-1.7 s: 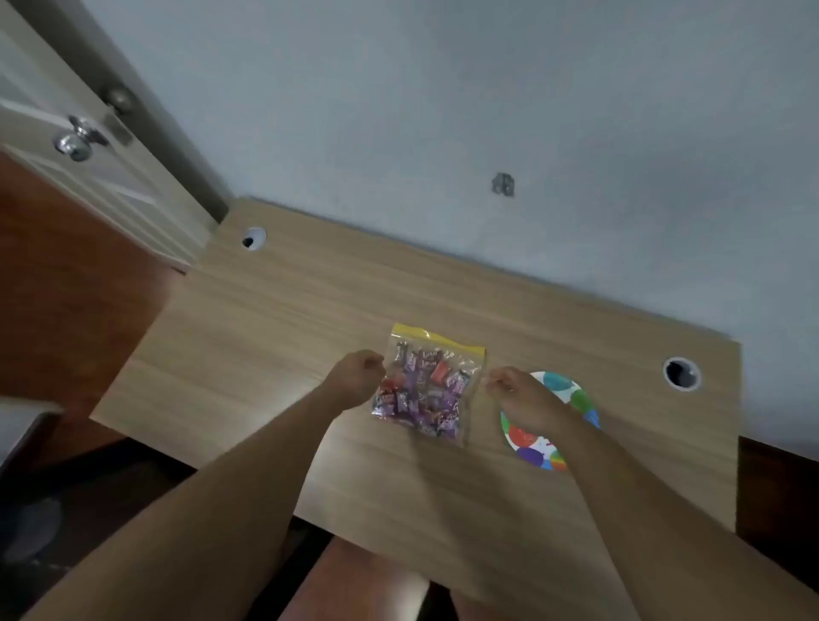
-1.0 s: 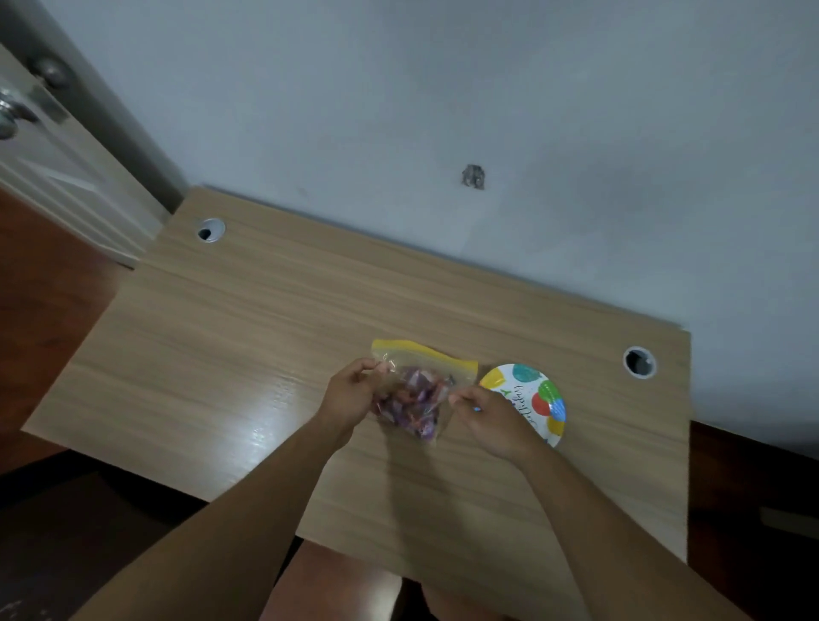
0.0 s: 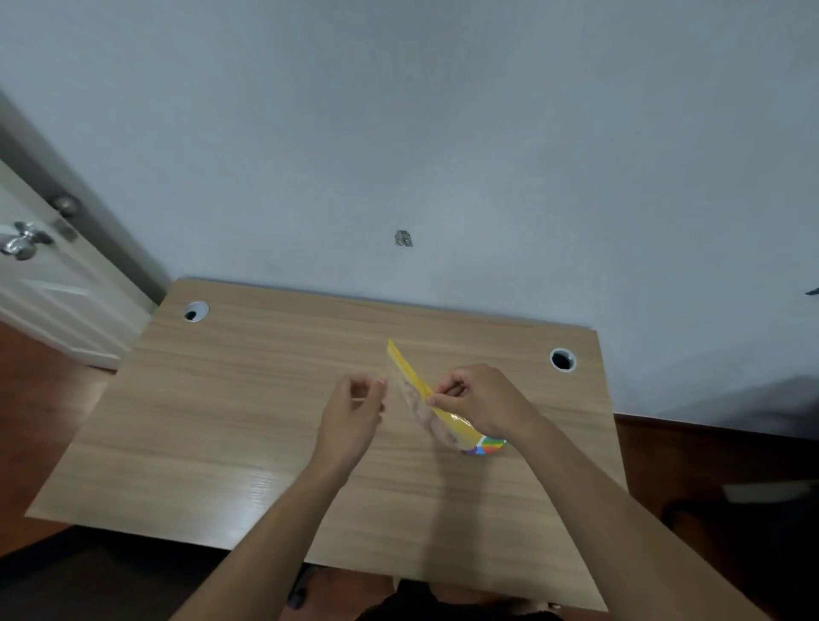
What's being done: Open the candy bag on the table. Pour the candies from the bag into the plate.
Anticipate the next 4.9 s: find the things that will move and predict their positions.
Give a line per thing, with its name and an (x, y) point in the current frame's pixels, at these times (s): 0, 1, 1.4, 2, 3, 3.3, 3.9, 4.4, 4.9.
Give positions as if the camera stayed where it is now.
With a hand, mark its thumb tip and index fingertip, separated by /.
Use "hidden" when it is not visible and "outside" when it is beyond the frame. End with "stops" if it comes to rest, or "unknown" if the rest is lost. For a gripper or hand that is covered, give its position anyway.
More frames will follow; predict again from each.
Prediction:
clear candy bag with yellow zip: (430, 403) (449, 405) (453, 408) (491, 406) (480, 449) (476, 456) stops
left hand: (383, 378)/(378, 387) (415, 396)/(417, 409) (415, 418)/(401, 427) (477, 420)/(487, 419) (478, 421)/(484, 434) (466, 429)/(470, 442) (458, 440)/(461, 465) (461, 444)/(464, 462) (465, 443)/(468, 448)
right hand: (431, 402)/(437, 401) (480, 391)/(487, 407) (495, 382)/(508, 388) (498, 367)/(506, 375) (491, 442)/(488, 445) (489, 447)/(487, 459) (489, 453)/(485, 460) (491, 458)/(489, 467) (494, 455)/(494, 471)

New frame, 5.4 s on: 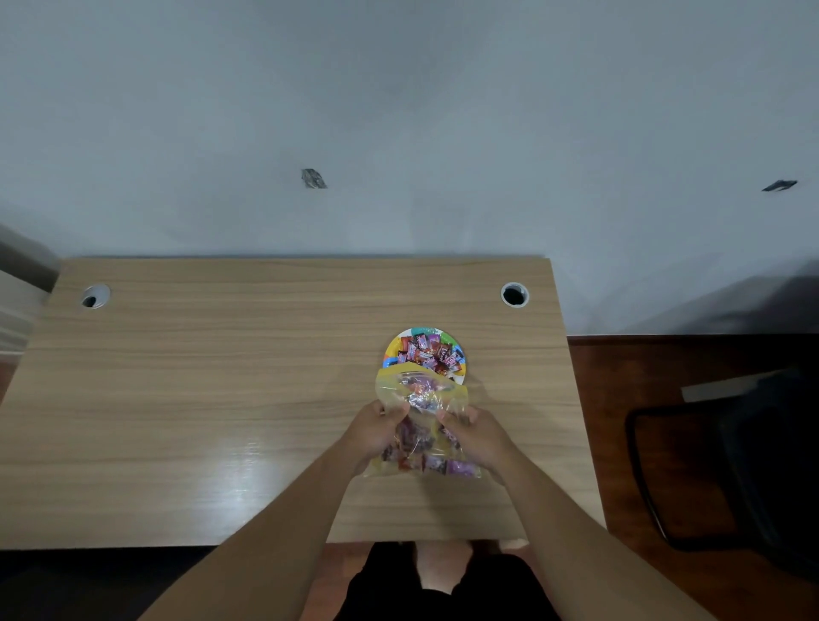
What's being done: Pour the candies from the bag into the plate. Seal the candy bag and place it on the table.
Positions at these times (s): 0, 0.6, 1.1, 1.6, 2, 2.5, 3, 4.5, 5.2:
clear candy bag with yellow zip: (422, 421) (421, 418) (419, 415) (426, 393) (424, 338) (402, 315) (360, 321) (319, 331) (304, 336)
left hand: (405, 403)/(408, 406) (405, 400)/(406, 402) (404, 403)/(401, 407) (389, 377)/(398, 386) (370, 316)/(378, 319) (355, 286)/(361, 291) (319, 295)/(324, 298) (250, 297)/(248, 296) (206, 313)/(204, 314)
right hand: (440, 411)/(440, 426) (438, 411)/(438, 420) (438, 412)/(435, 414) (456, 380)/(448, 401) (450, 346)/(450, 342) (451, 309)/(469, 273) (325, 299)/(340, 262) (326, 318)/(336, 313) (359, 335)/(368, 333)

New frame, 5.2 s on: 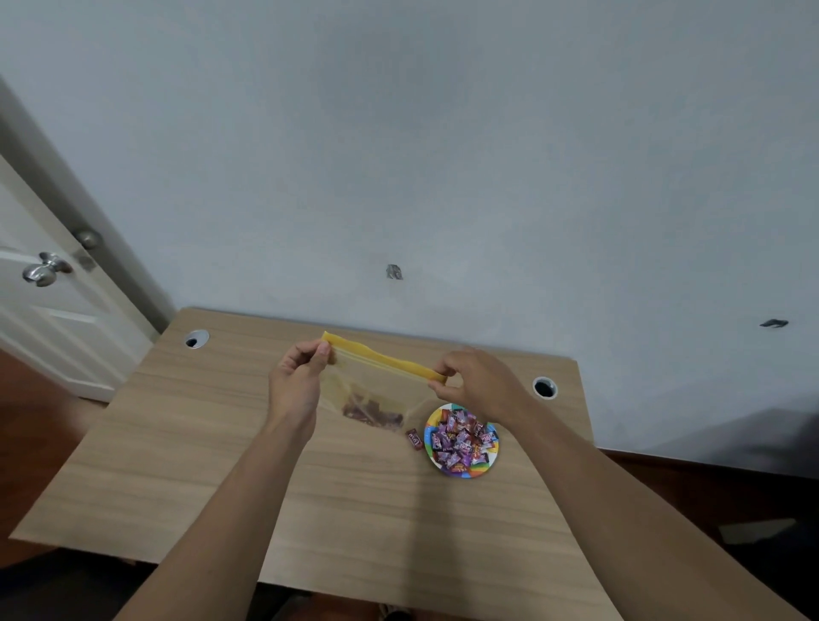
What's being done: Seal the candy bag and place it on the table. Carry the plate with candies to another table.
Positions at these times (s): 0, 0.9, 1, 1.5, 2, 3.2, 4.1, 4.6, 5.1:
clear candy bag with yellow zip: (380, 384) (347, 446) (338, 445) (344, 431) (344, 431) (344, 431) (344, 431) (344, 431) hidden
colorful paper plate: (461, 440) (461, 440) (461, 440) (461, 440) (461, 440) (462, 445) (526, 486) outside outside
left hand: (327, 349)/(329, 349) (294, 414)/(297, 413) (291, 407)/(288, 400) (396, 412)/(400, 410) (420, 444)/(416, 434) (421, 442)/(424, 438) (481, 458)/(486, 458) (613, 564)/(623, 573) outside
right hand: (432, 383)/(438, 383) (397, 427)/(396, 427) (408, 420)/(405, 419) (495, 422)/(497, 418) (500, 440)/(500, 438) (501, 450)/(500, 451) (575, 510)/(572, 509) outside outside

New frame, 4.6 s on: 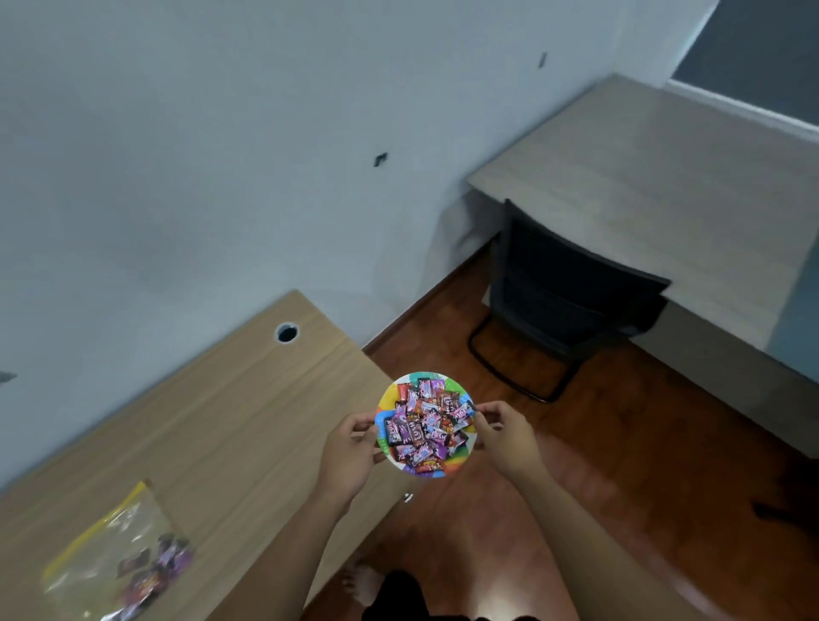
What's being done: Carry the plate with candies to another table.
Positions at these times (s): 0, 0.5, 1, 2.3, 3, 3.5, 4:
colorful paper plate: (426, 425) (635, 477) outside outside outside outside outside
left hand: (374, 427)/(383, 425) (569, 460)/(573, 456) (739, 473)/(747, 470) outside outside outside outside
right hand: (474, 412)/(474, 414) (687, 474)/(685, 477) outside outside outside outside outside

